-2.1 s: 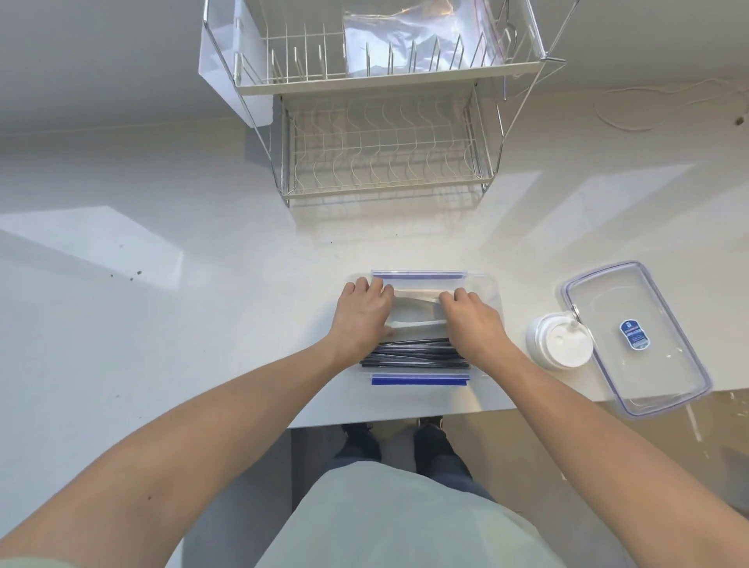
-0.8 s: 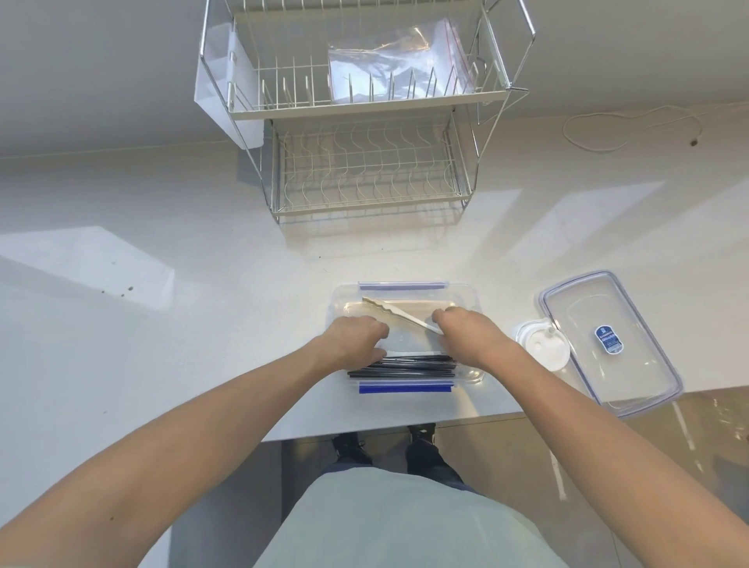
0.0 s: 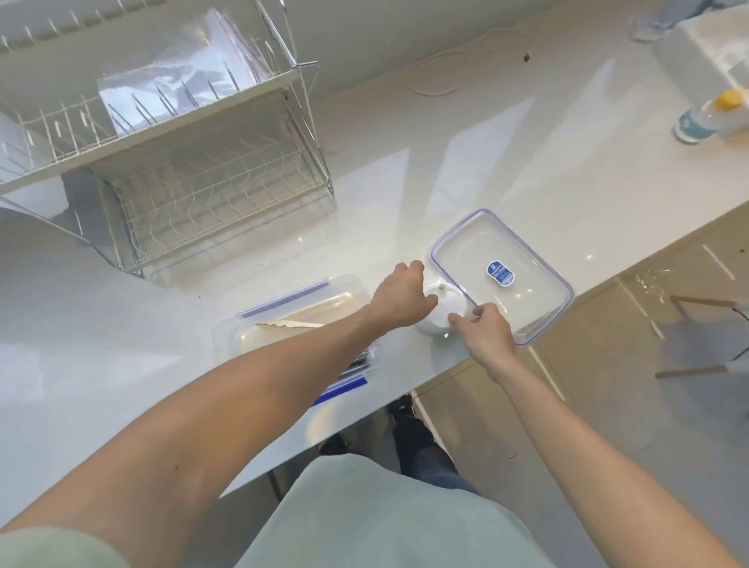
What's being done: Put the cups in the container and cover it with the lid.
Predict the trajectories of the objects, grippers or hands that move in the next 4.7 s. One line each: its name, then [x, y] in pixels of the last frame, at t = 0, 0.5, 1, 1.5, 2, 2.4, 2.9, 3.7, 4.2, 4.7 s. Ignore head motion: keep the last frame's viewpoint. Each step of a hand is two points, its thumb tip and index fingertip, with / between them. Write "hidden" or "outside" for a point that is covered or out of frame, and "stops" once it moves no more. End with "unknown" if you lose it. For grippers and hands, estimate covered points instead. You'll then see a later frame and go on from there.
stack of white cup lids: [444, 307] [440, 290] [321, 244] [272, 327] [278, 349] [273, 345] [276, 349] [269, 357] stops
left hand: [432, 296]/[417, 273] [435, 292]/[420, 293] [312, 251]/[305, 260] [245, 336]/[232, 332] [252, 358]/[239, 344] [238, 346]/[233, 335] [240, 352]/[234, 348] [271, 333]/[257, 320] [438, 282]/[415, 238] [470, 282]/[440, 246]
right hand: [451, 314]/[472, 316] [450, 305]/[454, 303] [340, 245]/[349, 240] [283, 326]/[280, 314] [288, 344]/[276, 334] [279, 340]/[273, 332] [280, 343]/[274, 336] [287, 320]/[299, 325] [463, 312]/[486, 260] [518, 347]/[513, 305]

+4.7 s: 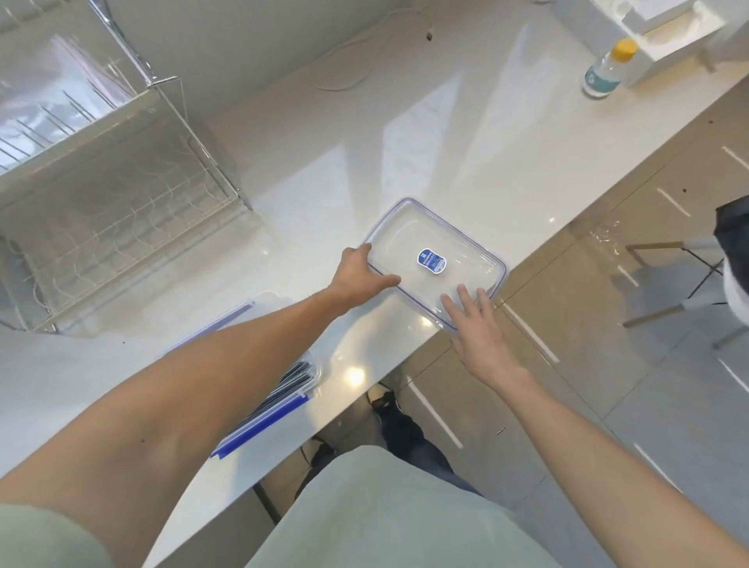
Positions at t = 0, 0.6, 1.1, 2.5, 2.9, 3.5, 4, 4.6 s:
clear blue-rimmed container lid: [434, 262] [359, 235] [229, 279] [240, 367] [221, 376] [199, 380] stops
clear container with blue latches: [252, 377] [252, 377] [252, 377] [252, 377] [252, 377] [252, 377] [252, 377] [217, 383]
left hand: [399, 277]/[367, 244] [287, 246]/[283, 251] [153, 334]/[133, 323] [164, 425]/[165, 417] [132, 447]/[145, 445] [111, 452]/[128, 442] [99, 434]/[97, 436] [130, 370]/[133, 364]
right hand: [460, 332]/[449, 292] [437, 268]/[413, 243] [280, 274]/[314, 257] [292, 339]/[296, 340] [264, 325]/[275, 332] [241, 327]/[249, 340] [251, 340]/[278, 355] [225, 413]/[249, 423]

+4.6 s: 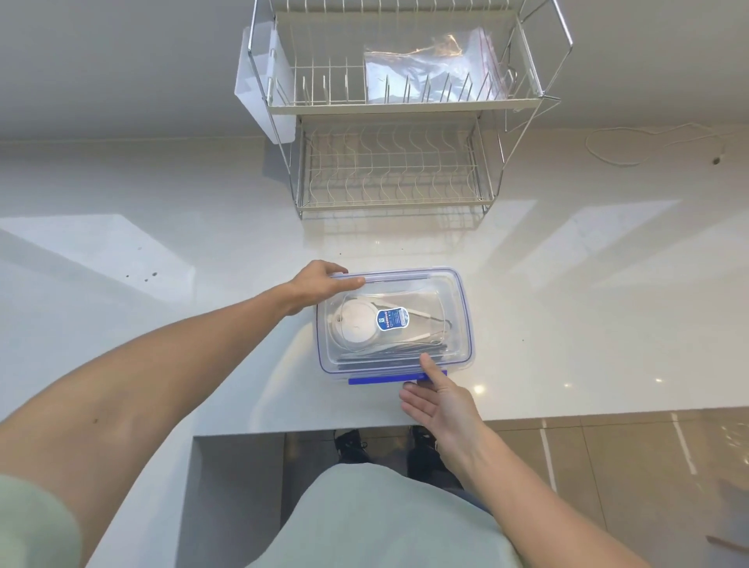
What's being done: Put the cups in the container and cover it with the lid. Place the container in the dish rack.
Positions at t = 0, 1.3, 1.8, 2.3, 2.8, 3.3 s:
cream-tipped tongs: [414, 323] [414, 323] [410, 280] [405, 201] hidden hidden
stack of white cup lids: [355, 322] [355, 322] [349, 281] [348, 201] [351, 183] [351, 164]
clear blue-rimmed container lid: [393, 320] [392, 316] [388, 274] [385, 174] [385, 148] [382, 135]
clear container with blue latches: [393, 329] [394, 326] [390, 285] [387, 198] [388, 178] [386, 170]
left hand: [364, 279]/[347, 274] [337, 317]/[297, 301] [334, 303]/[322, 301] [330, 210]/[326, 201] [335, 168]/[312, 169] [334, 157]/[313, 154]
right hand: [416, 358]/[413, 377] [454, 336]/[475, 315] [453, 293]/[466, 272] [449, 191]/[462, 176] [445, 157]/[458, 153] [442, 149]/[456, 149]

